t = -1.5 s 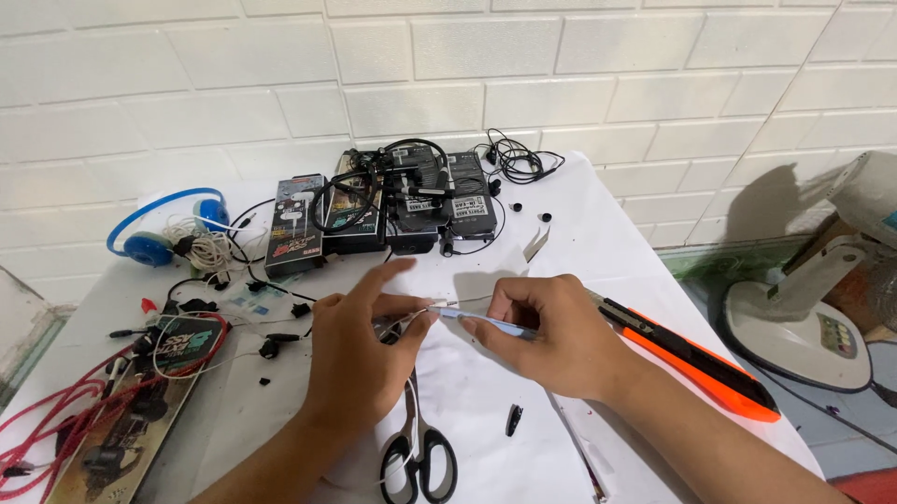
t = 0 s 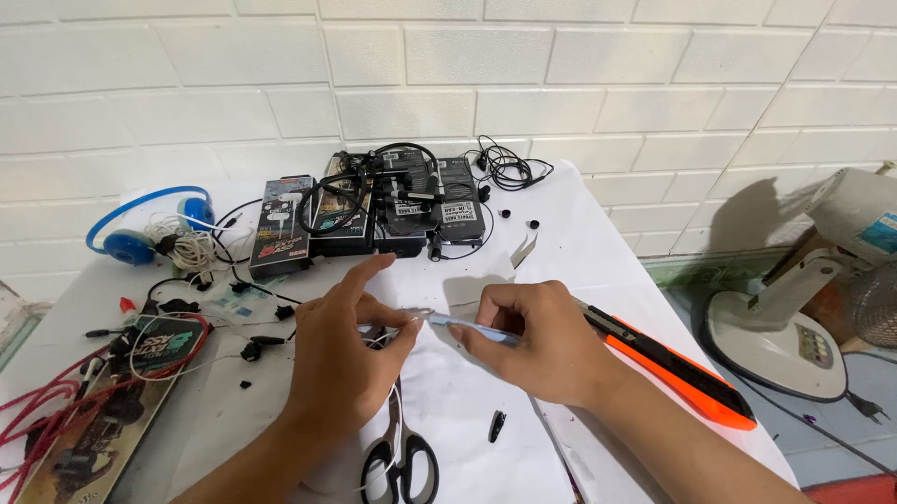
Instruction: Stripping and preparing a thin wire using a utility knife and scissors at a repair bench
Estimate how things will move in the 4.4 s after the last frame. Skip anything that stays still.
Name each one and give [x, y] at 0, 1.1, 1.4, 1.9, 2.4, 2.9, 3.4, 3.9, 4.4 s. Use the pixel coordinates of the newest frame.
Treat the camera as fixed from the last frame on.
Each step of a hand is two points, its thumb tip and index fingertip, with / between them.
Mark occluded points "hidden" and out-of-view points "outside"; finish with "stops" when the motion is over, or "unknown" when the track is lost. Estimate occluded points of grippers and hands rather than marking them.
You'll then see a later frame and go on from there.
light blue craft knife: [469, 328] [471, 325] [472, 329] [472, 327] [473, 330] [464, 324] [470, 324] [443, 312] [447, 313]
left hand: [415, 328]/[394, 261] [417, 329]/[397, 264] [417, 330]/[397, 264] [418, 330]/[397, 264] [417, 331]/[396, 264] [430, 329]/[414, 263] [443, 330]/[430, 268] [441, 324]/[425, 268] [431, 323]/[413, 254]
right hand: [459, 331]/[496, 345] [459, 331]/[498, 346] [458, 331]/[497, 348] [459, 332]/[495, 347] [457, 334]/[495, 349] [450, 334]/[461, 315] [444, 334]/[454, 358] [456, 319]/[441, 335] [445, 331]/[449, 320]

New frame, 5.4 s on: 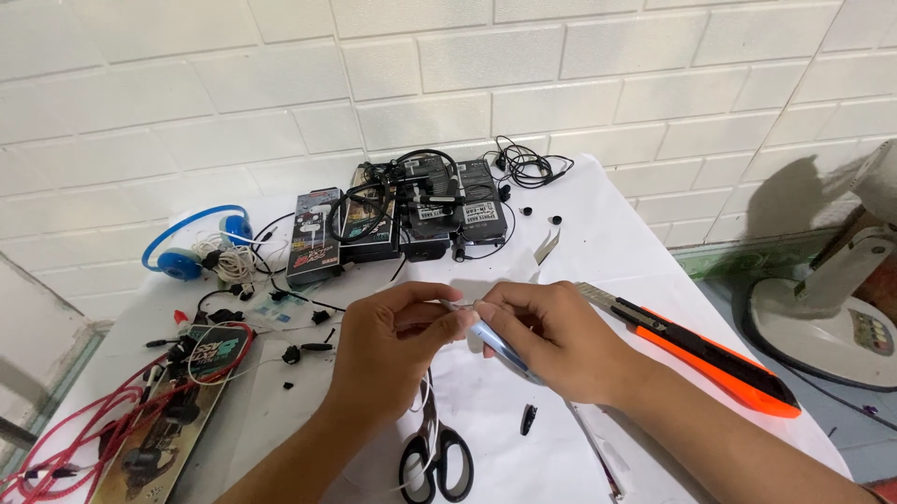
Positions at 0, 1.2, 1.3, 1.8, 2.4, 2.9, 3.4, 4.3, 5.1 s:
thin white wire: [460, 307] [465, 305] [465, 307] [471, 309] [490, 279] [483, 302] [470, 306] [483, 304] [483, 294]
left hand: [471, 317]/[466, 304] [467, 314]/[471, 312] [468, 315]/[471, 318] [472, 314]/[473, 328] [463, 306]/[465, 323] [466, 311]/[465, 332] [470, 310]/[469, 333] [464, 314]/[461, 325] [462, 312]/[471, 339]
right hand: [480, 307]/[483, 348] [485, 303]/[489, 335] [484, 304]/[487, 337] [483, 304]/[486, 337] [525, 246]/[508, 285] [498, 277]/[496, 307] [476, 313]/[478, 341] [473, 330]/[474, 336] [477, 313]/[469, 326]

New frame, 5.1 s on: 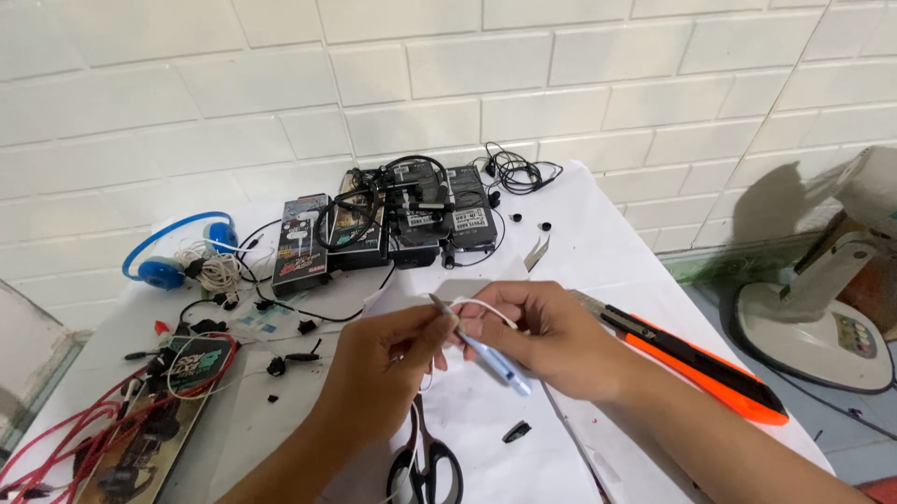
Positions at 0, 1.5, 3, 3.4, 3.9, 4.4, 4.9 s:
thin white wire: [471, 301] [458, 318] [465, 328] [467, 329] [463, 329] stops
left hand: [450, 320]/[459, 347] [450, 325]/[463, 312] [452, 323]/[452, 338] [452, 322]/[461, 332] [451, 321]/[457, 337] [447, 318]/[452, 339] [454, 320]/[456, 348]
right hand: [465, 321]/[457, 334] [468, 311]/[461, 330] [453, 342]/[455, 341] [453, 340]/[469, 346] [453, 340]/[468, 339] [462, 316]/[468, 341] [469, 307]/[476, 335]

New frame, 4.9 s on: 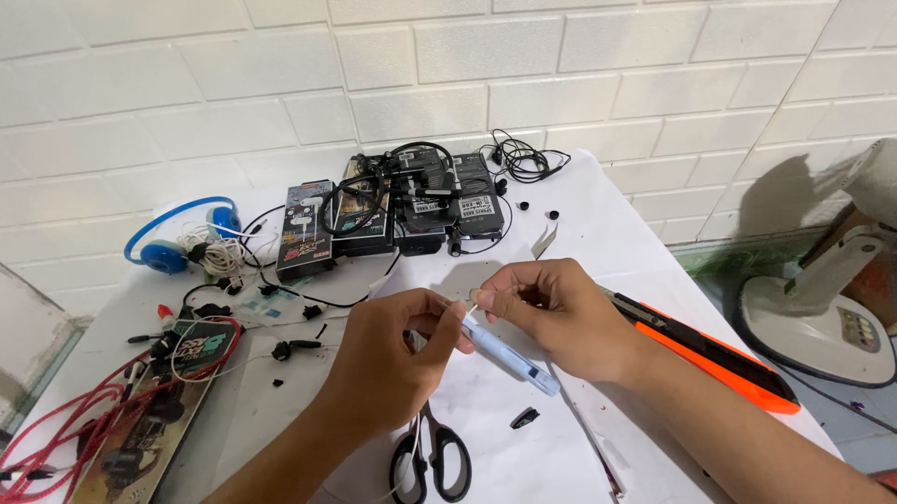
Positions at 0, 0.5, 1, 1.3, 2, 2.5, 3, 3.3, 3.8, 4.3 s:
light blue craft knife: [502, 351] [505, 343] [492, 346] [486, 345] [484, 280] [464, 314] [504, 300] [521, 297] [544, 282] [496, 311]
thin white wire: [469, 311] [475, 299] [456, 283] [439, 286] [455, 299] [467, 284] [472, 303] [475, 312] [478, 287] [474, 301]
left hand: [464, 307]/[466, 335] [462, 309]/[459, 336] [460, 304]/[452, 338] [449, 297]/[442, 337] [456, 318]/[459, 309] [446, 315]/[464, 310] [468, 318]/[478, 305] [496, 349]/[486, 299] [452, 310]/[466, 333] [442, 306]/[469, 309]
right hand: [479, 294]/[486, 322] [486, 280]/[492, 307] [502, 270]/[507, 274] [485, 315]/[491, 308] [484, 301]/[487, 294] [458, 327]/[476, 348] [471, 301]/[485, 341] [479, 288]/[488, 326] [506, 253]/[504, 295] [486, 296]/[494, 332]

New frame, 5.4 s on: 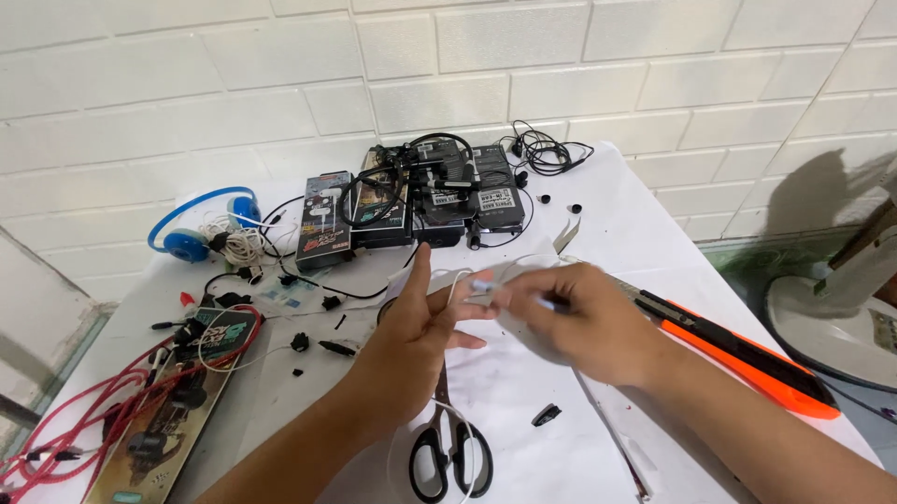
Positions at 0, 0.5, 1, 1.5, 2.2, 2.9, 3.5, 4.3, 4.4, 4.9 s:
light blue craft knife: [512, 291] [510, 309] [509, 296] [485, 300] [492, 293] [499, 289] [497, 296] stops
thin white wire: [455, 283] [454, 286] [456, 294] [462, 306] [459, 294] [466, 289] [463, 285] [459, 284] stops
right hand: [493, 310]/[478, 325] [490, 314]/[474, 328] [490, 308]/[481, 327] [489, 291]/[495, 342] [489, 297]/[483, 320] [492, 303]/[478, 277] [489, 313]/[469, 289] [488, 306]/[471, 280] [485, 312]/[465, 285] [484, 310]/[466, 287]

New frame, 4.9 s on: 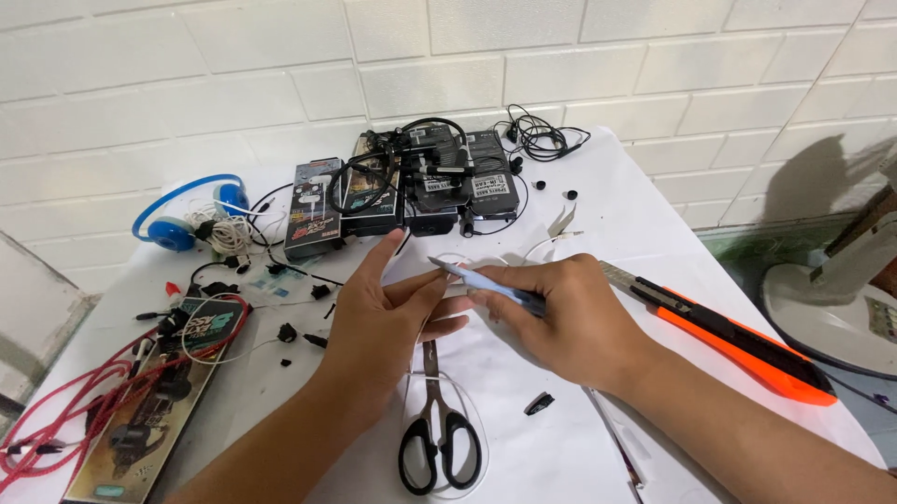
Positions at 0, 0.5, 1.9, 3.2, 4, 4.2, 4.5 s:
light blue craft knife: [488, 284] [493, 303] [511, 334] [501, 340] [502, 345] [493, 339] [491, 341]
thin white wire: [447, 276] [470, 266] [518, 264] [488, 282] [493, 283] [510, 255] [506, 248]
black-handled scissors: [435, 403] [435, 403] [435, 403] [435, 403] [435, 403] [453, 357] [464, 340]
left hand: [440, 282]/[397, 234] [455, 276]/[416, 239] [481, 299]/[446, 240] [471, 307]/[447, 243] [471, 315]/[447, 245] [462, 303]/[434, 232] [461, 302]/[432, 230]
right hand: [477, 299]/[460, 276] [476, 313]/[462, 265] [553, 218]/[540, 259] [509, 266]/[494, 273] [512, 264]/[500, 272] [546, 217]/[534, 241] [555, 216]/[540, 235]

